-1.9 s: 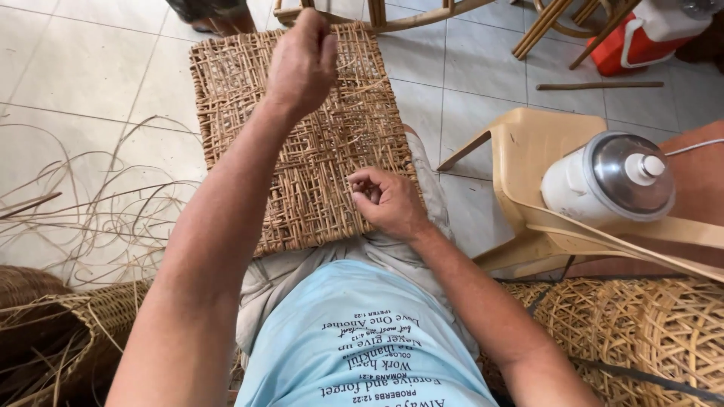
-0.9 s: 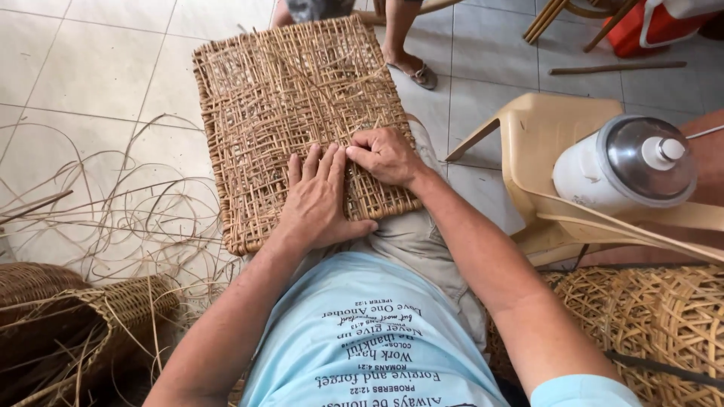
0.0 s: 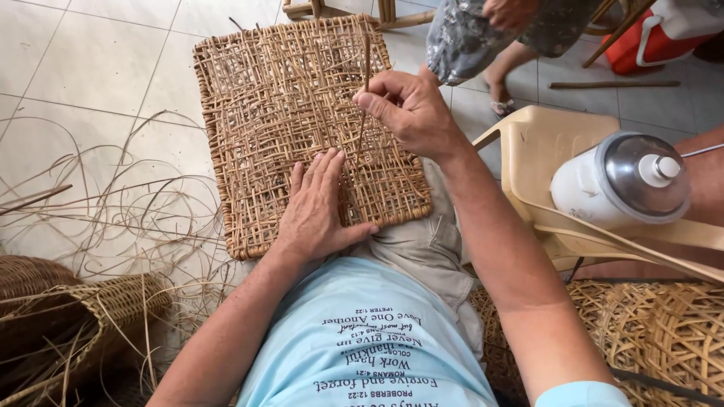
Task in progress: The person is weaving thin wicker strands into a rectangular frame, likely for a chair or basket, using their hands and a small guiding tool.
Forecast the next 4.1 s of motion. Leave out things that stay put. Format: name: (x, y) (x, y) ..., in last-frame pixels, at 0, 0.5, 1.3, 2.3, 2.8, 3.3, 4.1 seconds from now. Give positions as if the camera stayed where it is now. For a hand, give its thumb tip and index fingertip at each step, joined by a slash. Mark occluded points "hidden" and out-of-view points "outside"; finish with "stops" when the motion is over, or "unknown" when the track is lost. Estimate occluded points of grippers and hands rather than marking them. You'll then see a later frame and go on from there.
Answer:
thin wicker strand: (365, 90) (371, 93) (355, 90) (384, 160) (387, 147) (380, 146) (376, 148)
left hand: (376, 229)/(339, 153) (374, 223)/(346, 163) (370, 219)/(353, 169) (358, 231)/(354, 164) (361, 191)/(342, 141) (359, 189)/(340, 143) (359, 188)/(340, 146)
right hand: (360, 101)/(364, 112) (367, 111)/(382, 73) (354, 79)/(351, 68) (390, 136)/(376, 136) (384, 138)/(380, 131) (378, 141)/(370, 136) (376, 144)/(366, 137)

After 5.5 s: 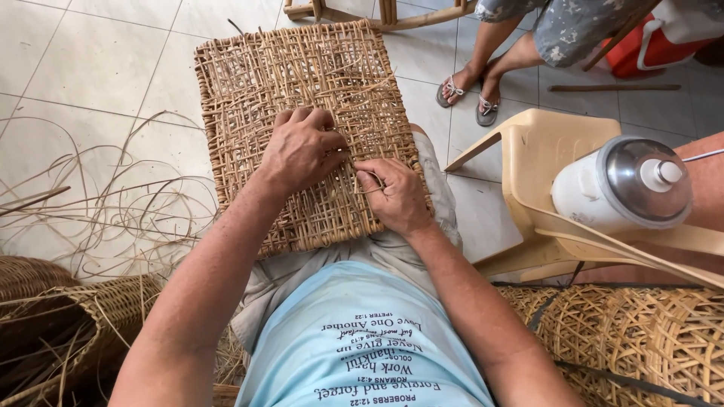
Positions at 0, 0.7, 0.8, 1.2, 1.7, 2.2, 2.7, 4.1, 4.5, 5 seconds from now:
thin wicker strand: (366, 181) (370, 187) (369, 187) (367, 189) (375, 183) (391, 172) (392, 171) (401, 181) (406, 178) (395, 188)
left hand: (343, 155)/(339, 146) (341, 131)/(342, 138) (338, 127)/(341, 136) (339, 130)/(339, 131) (344, 135)/(343, 132) (342, 120)/(340, 122) (343, 127)/(342, 128) (350, 149)/(365, 145) (334, 134)/(342, 117) (339, 149)/(341, 148)
right hand: (361, 171)/(353, 169) (361, 175)/(355, 172) (361, 174)/(355, 172) (359, 178)/(355, 176) (379, 163)/(370, 156) (395, 154)/(386, 146) (394, 154)/(385, 145) (401, 157)/(385, 145) (405, 158)/(395, 136) (394, 157)/(376, 142)

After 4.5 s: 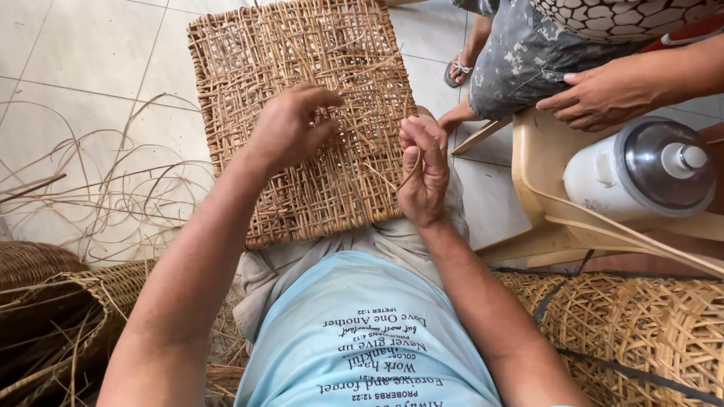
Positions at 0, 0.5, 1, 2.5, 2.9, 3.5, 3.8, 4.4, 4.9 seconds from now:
thin wicker strand: (412, 167) (400, 178) (391, 163) (388, 149) (384, 149) (378, 135) (377, 143) (379, 151) (372, 134)
left hand: (337, 121)/(345, 103) (343, 137)/(345, 136) (349, 164)/(348, 159) (356, 180)/(350, 169) stops
right hand: (411, 147)/(400, 123) (399, 146)/(380, 129) (384, 143)/(371, 133) (382, 123)/(367, 126) (380, 129)/(368, 137) (372, 114)/(361, 126) (369, 120)/(360, 128) (374, 132)/(364, 134) (366, 111)/(362, 124)

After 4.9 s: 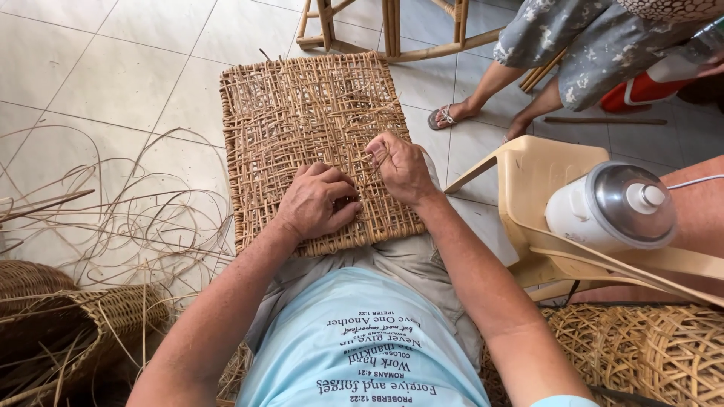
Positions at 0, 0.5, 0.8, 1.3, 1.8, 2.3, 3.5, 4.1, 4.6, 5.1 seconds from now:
thin wicker strand: (377, 162) (366, 182) (367, 192) (365, 189) (365, 187) (363, 180) (365, 186) (363, 180) (364, 174) (355, 186)
left hand: (357, 206)/(353, 198) (355, 190)/(352, 188) (343, 150)/(345, 150) (342, 150)/(343, 150) (341, 155)/(343, 140) (348, 152)/(341, 129) (330, 136)/(334, 128) (334, 135)/(342, 130) (337, 144)/(345, 137) (339, 145)/(344, 137)
right hand: (372, 141)/(368, 153) (364, 170)/(356, 169) (363, 177)/(356, 171) (359, 182)/(356, 178) (360, 179)/(353, 174) (356, 177)/(354, 165) (363, 178)/(360, 175) (364, 178)/(361, 176) (366, 175)/(362, 164) (376, 198)/(361, 194)

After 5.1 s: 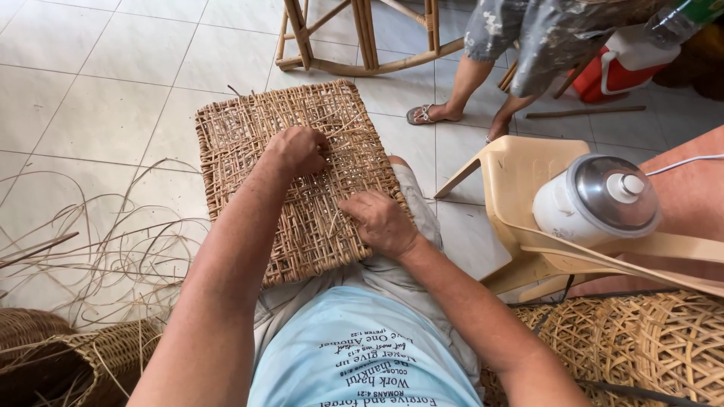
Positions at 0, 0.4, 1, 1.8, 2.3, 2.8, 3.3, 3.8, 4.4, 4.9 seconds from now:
thin wicker strand: (336, 199) (334, 196) (333, 208) (342, 199) (350, 150) (347, 165) (339, 163) (335, 150) hidden hidden
left hand: (317, 160)/(323, 151) (316, 159)/(319, 153) (315, 161)/(317, 154) (316, 160)/(326, 144) (354, 210)/(352, 197) (334, 172)/(337, 168) (325, 162)/(318, 156) (317, 141)/(305, 135) (316, 140)/(316, 111) (308, 280)/(310, 240)
right hand: (357, 210)/(341, 207) (355, 199)/(338, 194) (351, 205)/(344, 207) (355, 213)/(345, 206) (352, 155)/(343, 137) (354, 176)/(349, 153) (352, 178)/(347, 158) (353, 174)/(347, 155) (335, 191)/(331, 174) (361, 171)/(357, 150)

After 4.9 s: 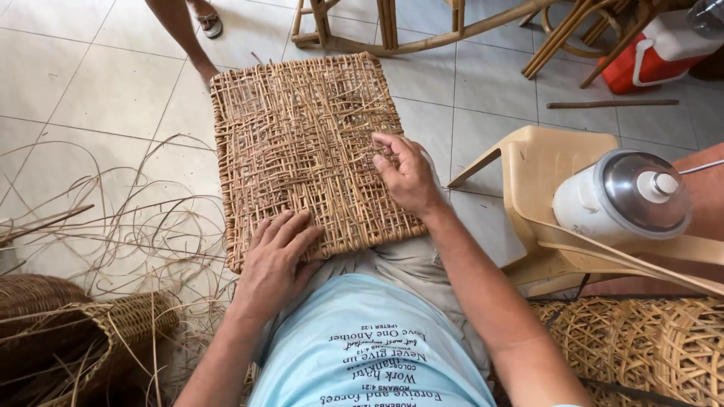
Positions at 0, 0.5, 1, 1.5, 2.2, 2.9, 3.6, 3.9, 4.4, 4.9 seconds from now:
woven wicker frame: (315, 158) (317, 167) (308, 169) (298, 172) (375, 97) (387, 163) (348, 205) (338, 229) (336, 219) (341, 208)
left hand: (318, 266)/(321, 226) (306, 253)/(321, 224) (280, 260)/(304, 228) (257, 237)/(301, 213) (511, 160)/(508, 143) unknown
right hand: (375, 156)/(371, 134) (395, 162)/(408, 141) (381, 142)/(402, 127) (368, 160)/(389, 151) (405, 165)/(394, 148) (415, 175)/(410, 158) (447, 206)/(447, 183) (458, 240)/(455, 215) (456, 245)/(455, 208) (509, 210)/(474, 194)

